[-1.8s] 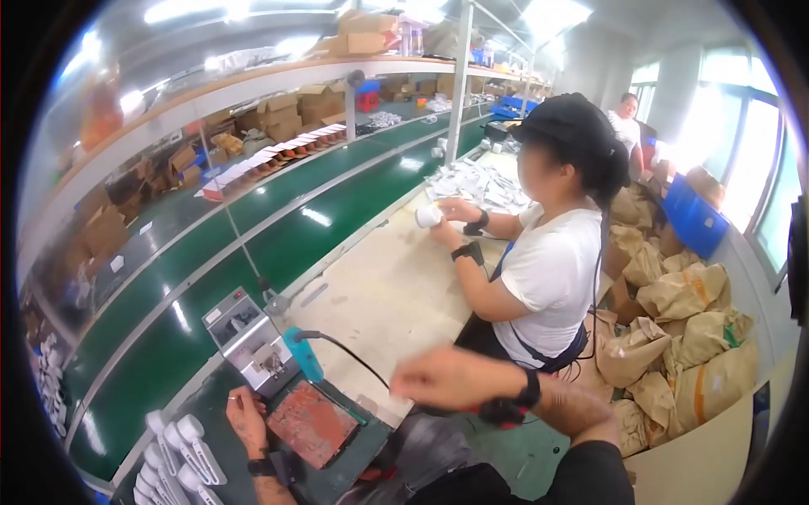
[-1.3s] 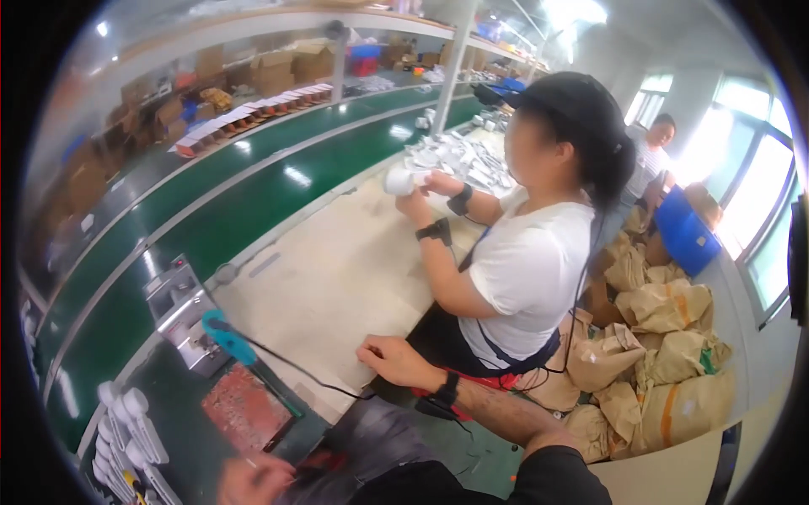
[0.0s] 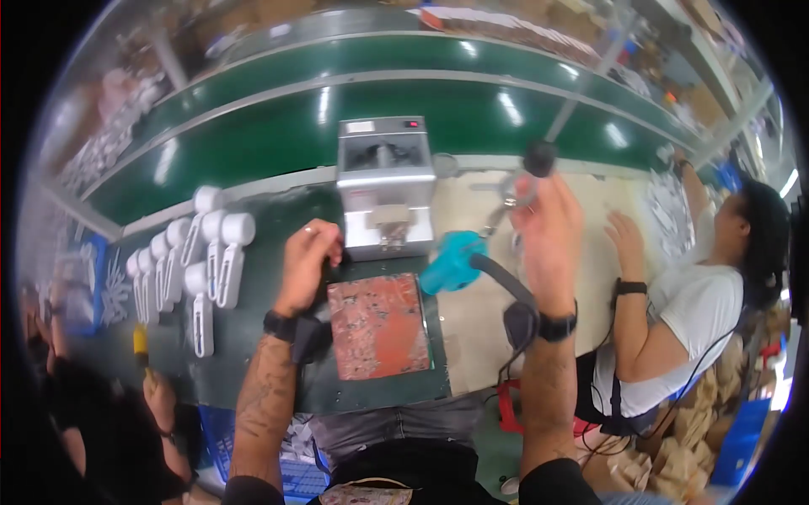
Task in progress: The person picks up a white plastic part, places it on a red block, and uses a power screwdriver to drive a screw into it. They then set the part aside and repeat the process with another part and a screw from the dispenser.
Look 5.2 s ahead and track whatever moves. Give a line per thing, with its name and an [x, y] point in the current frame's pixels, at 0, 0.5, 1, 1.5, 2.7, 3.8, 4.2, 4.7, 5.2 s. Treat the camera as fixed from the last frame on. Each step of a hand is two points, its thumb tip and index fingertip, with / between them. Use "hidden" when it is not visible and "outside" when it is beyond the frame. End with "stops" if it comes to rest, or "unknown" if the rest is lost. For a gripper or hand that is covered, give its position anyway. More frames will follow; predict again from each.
teal power screwdriver: [453, 263] [480, 251] [480, 251] [480, 251] [480, 251] [480, 251] [486, 271] [567, 344] [592, 323]
white plastic handheld fan body: hidden [538, 278] [538, 278] [538, 278] [538, 278] [538, 278] [538, 278] [538, 278] [481, 279]
left hand: [332, 230]/[337, 240] [350, 232]/[352, 243] [352, 221]/[353, 233] [367, 230]/[368, 242] [360, 220]/[361, 237] [361, 225]/[362, 239] [324, 246]/[330, 250] [541, 271]/[511, 260] [477, 287]/[467, 275]
right hand: [547, 173]/[522, 187] [575, 393]/[549, 398] outside/[443, 492] [419, 433]/[422, 430] [434, 373]/[431, 360] [481, 285]/[526, 236] [455, 282]/[471, 239] [538, 347]/[540, 321] [589, 325]/[559, 309]

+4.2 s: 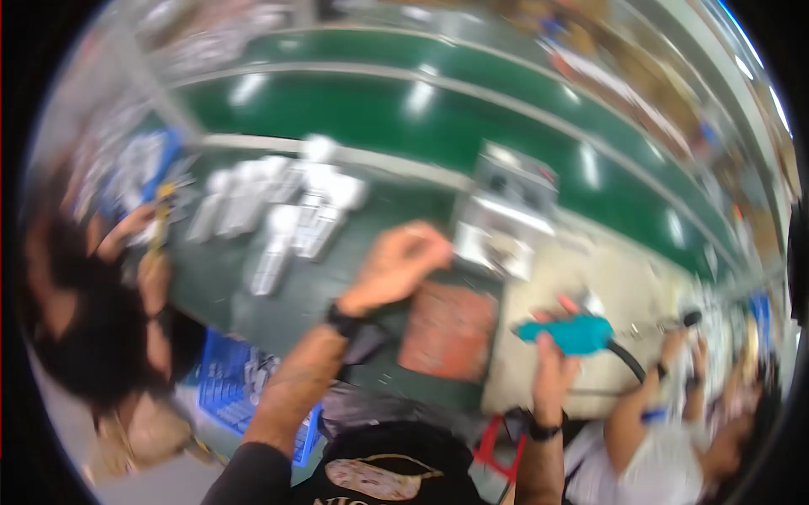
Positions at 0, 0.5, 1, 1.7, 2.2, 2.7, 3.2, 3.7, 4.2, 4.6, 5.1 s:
teal power screwdriver: [569, 335] [597, 417] [626, 408] [614, 267] [574, 240] [589, 298] [578, 297] [590, 242] [593, 305] [586, 332] [584, 327]
white plastic handheld fan body: [590, 303] [590, 303] [564, 339] [506, 334] [493, 324] stops
left hand: [449, 255]/[449, 259] [598, 350]/[578, 330] [552, 344]/[546, 330] [497, 346]/[506, 315] [492, 343]/[503, 311] [491, 343]/[502, 310] [491, 340]/[498, 309] [490, 340]/[499, 309] [489, 335]/[500, 311] stops
right hand: [543, 334]/[566, 303] [577, 411]/[584, 391] [625, 408]/[606, 388] [599, 254]/[573, 233] [549, 226]/[538, 229] [566, 288]/[550, 275] [553, 289]/[543, 291] [563, 228]/[553, 225] [573, 291]/[556, 279] [567, 325]/[553, 305] [561, 321]/[548, 314]

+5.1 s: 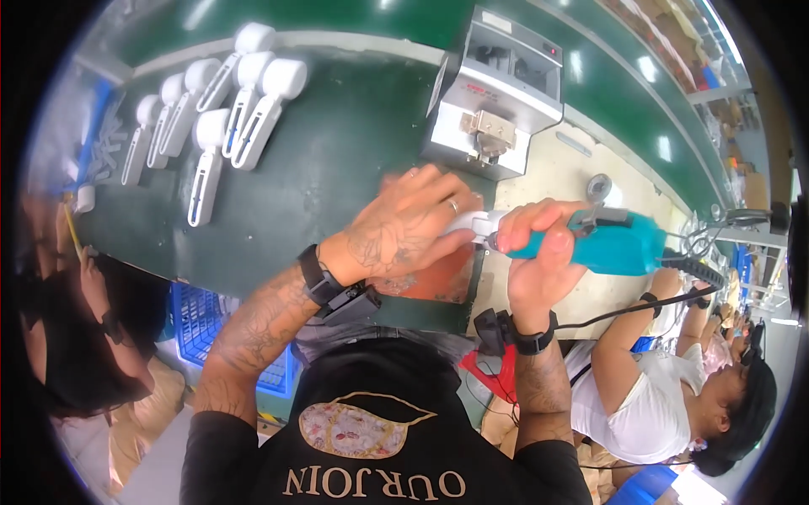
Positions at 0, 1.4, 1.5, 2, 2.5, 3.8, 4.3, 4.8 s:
teal power screwdriver: [594, 242] [597, 359] [590, 358] [595, 329] [639, 280] [590, 249] [621, 150] [576, 121]
white plastic handheld fan body: [475, 225] [169, 173] stops
white plastic handheld fan body: [602, 194] [602, 194] [602, 194] [572, 233] [479, 238] [461, 239] [481, 236] [467, 232]
left hand: [461, 238]/[472, 207] [589, 246]/[581, 213] [605, 240]/[593, 209] [559, 241]/[556, 223] [461, 250]/[471, 222] [463, 253]/[461, 227] [470, 246]/[479, 216] [467, 252]/[476, 215]
right hand: [564, 232]/[541, 218] [581, 373]/[559, 318] [572, 371]/[556, 317] [578, 335]/[564, 286] [650, 298]/[600, 180] [567, 260]/[530, 173] [603, 122]/[571, 117] [550, 103]/[527, 105]

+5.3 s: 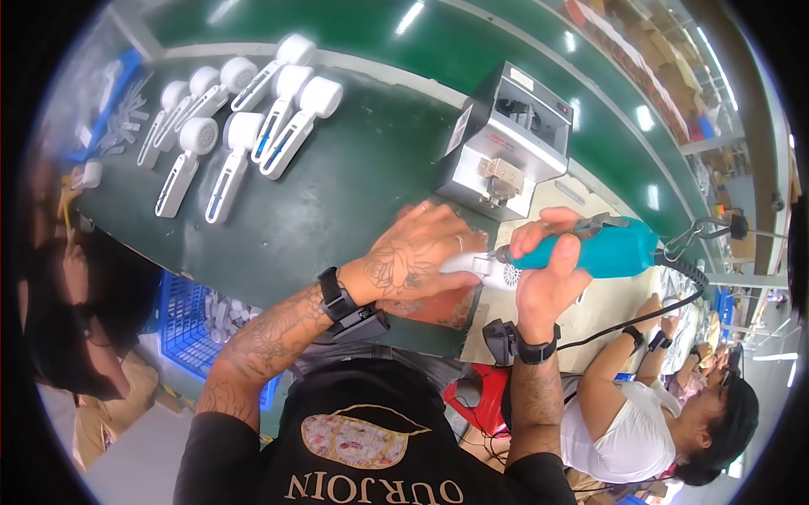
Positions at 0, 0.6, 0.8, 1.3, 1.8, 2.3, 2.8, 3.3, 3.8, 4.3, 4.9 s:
teal power screwdriver: [587, 247] [590, 234] [619, 199] [604, 240] [593, 287] [611, 290] [621, 367] [656, 319] [630, 302] [564, 276] [573, 255]
white plastic handheld fan body: [475, 266] [478, 267] [482, 264] [479, 263] [477, 263] [474, 262] [362, 189] [308, 158] stops
left hand: [472, 282]/[479, 246] [473, 281]/[482, 248] [471, 278]/[483, 247] [465, 269]/[477, 244] [464, 273]/[481, 245] [465, 271]/[477, 245] [344, 216]/[353, 191] [432, 169]/[440, 140] [419, 155]/[423, 151] [421, 170]/[421, 166] [426, 179]/[434, 169]
right hand: [570, 235]/[546, 215] [575, 218]/[546, 208] [598, 176]/[570, 157] [578, 214]/[550, 199] [568, 282]/[545, 246] [554, 267]/[534, 255] [618, 349]/[603, 298] [544, 270]/[563, 250] [526, 281]/[547, 254] [518, 262]/[515, 251] [531, 281]/[517, 276]

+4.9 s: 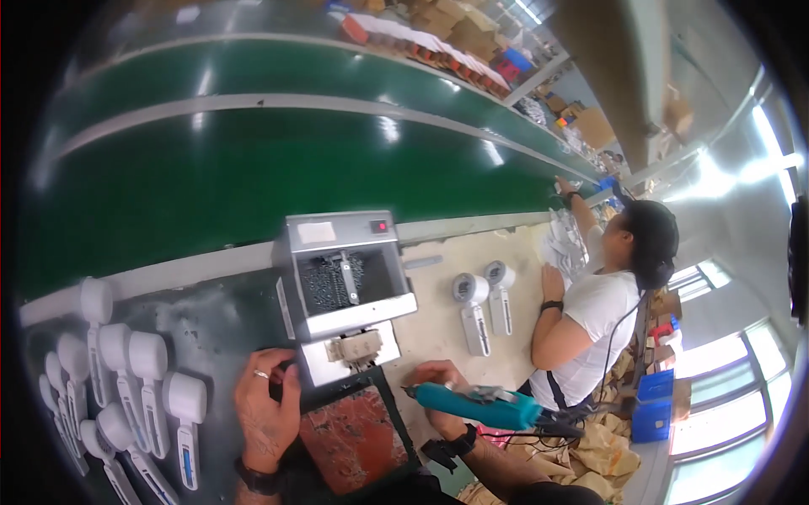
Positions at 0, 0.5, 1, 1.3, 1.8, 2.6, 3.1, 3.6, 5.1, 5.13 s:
left hand: [287, 371]/[288, 357] [287, 382]/[284, 369] [285, 384]/[282, 372] [283, 385]/[280, 372] [283, 382]/[280, 369] [274, 377]/[278, 371] [269, 377]/[274, 366] [269, 378]/[275, 370] [276, 373]/[278, 375] [275, 372]/[279, 375]

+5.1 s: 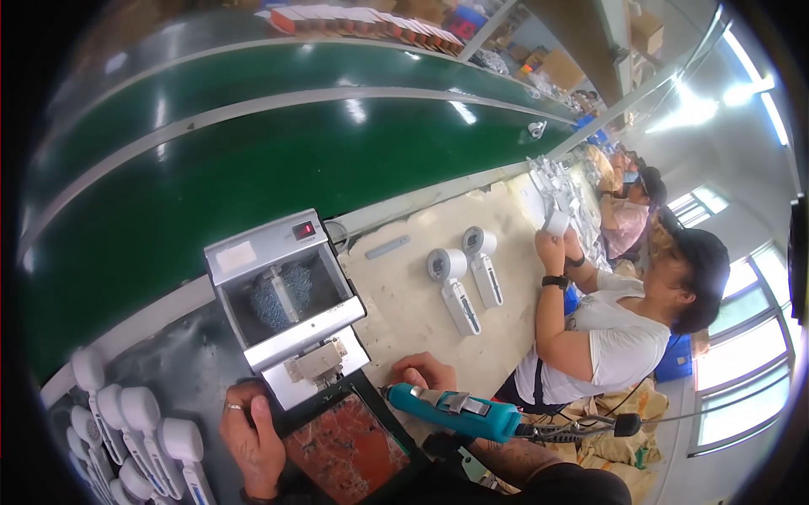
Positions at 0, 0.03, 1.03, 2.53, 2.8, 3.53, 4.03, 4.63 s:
teal power screwdriver: [453, 412] [453, 412] [453, 412] [511, 375] [507, 391] [514, 401] [529, 437] [519, 470]
white plastic handheld fan body: [453, 288] [453, 288] [453, 288] [456, 287] [391, 397] [375, 442] [406, 433] [399, 437]
left hand: [255, 400]/[260, 400] [254, 399]/[260, 400] [255, 389]/[256, 392] [460, 311]/[440, 296] [417, 422]/[397, 411] [387, 457]/[371, 448] [400, 445]/[392, 431] [402, 443]/[389, 427]
right hand: [407, 372]/[398, 368] [407, 372]/[398, 368] [423, 364]/[404, 366] [495, 376]/[487, 361] [469, 402]/[460, 363] [486, 408]/[475, 361] [522, 447]/[478, 406] [523, 474]/[447, 429]

